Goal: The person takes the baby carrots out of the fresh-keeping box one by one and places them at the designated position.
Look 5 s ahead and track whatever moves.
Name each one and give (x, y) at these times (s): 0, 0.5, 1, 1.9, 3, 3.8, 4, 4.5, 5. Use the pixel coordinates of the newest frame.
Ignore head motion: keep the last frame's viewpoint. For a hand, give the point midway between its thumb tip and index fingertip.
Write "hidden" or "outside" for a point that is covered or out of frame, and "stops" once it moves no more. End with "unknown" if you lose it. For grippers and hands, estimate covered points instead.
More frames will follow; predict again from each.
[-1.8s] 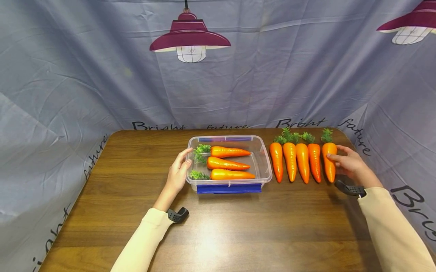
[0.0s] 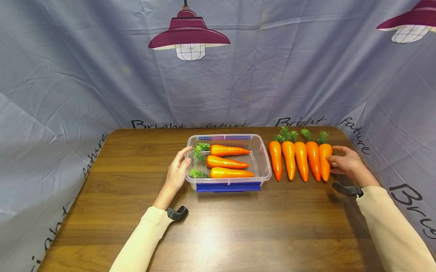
orange toy carrot with green top: (230, 173) (230, 173) (230, 173) (230, 173) (222, 175) (262, 147) (273, 149) (293, 162) (295, 172)
right hand: (336, 153) (338, 152) (338, 140) (231, 159) (224, 175) (259, 139) (272, 138) (293, 151) (299, 159)

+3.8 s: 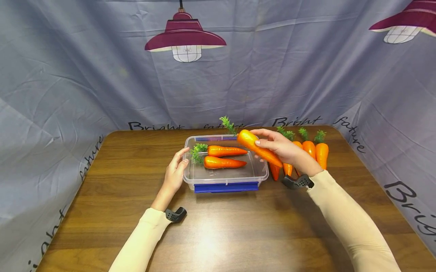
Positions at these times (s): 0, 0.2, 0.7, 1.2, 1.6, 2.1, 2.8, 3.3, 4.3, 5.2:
orange toy carrot with green top: (259, 147) (270, 149) (289, 161) (292, 171) (295, 175) (293, 180) (291, 191) (289, 191) (287, 195) (287, 203)
right hand: (256, 139) (269, 138) (290, 150) (295, 158) (298, 161) (297, 165) (292, 177) (293, 178) (292, 181) (247, 143)

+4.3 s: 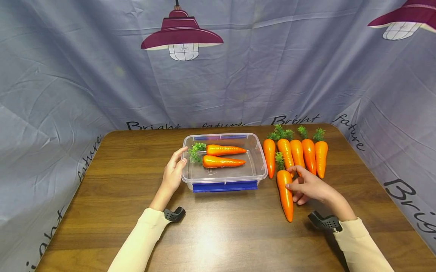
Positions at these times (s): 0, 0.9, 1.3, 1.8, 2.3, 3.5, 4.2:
red-orange toy carrot with green top: (222, 162) (222, 162) (222, 162) (221, 165) (217, 172) (220, 159) (251, 149)
right hand: (291, 179) (245, 142) (219, 148) (211, 158) (208, 172) (213, 153) (248, 133)

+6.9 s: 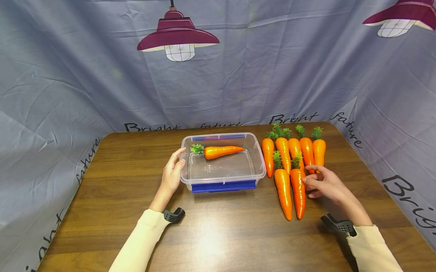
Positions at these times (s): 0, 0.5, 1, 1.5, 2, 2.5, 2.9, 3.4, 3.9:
red-orange toy carrot with green top: (298, 192) (310, 185) stops
orange toy carrot with green top: (222, 152) (222, 152) (222, 152) (222, 152) (223, 158) (226, 167) (228, 167) (224, 163) (239, 149)
right hand: (309, 174) (313, 167) (269, 139) (221, 145) (217, 152) (217, 164) (220, 167) (216, 158) (234, 135)

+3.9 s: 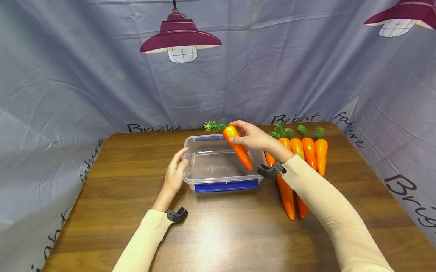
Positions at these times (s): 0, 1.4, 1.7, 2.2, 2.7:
orange toy carrot with green top: (238, 147) (319, 186) (319, 187) (314, 190) (314, 191)
right hand: (233, 133) (326, 170) (322, 172) (323, 176) (324, 175)

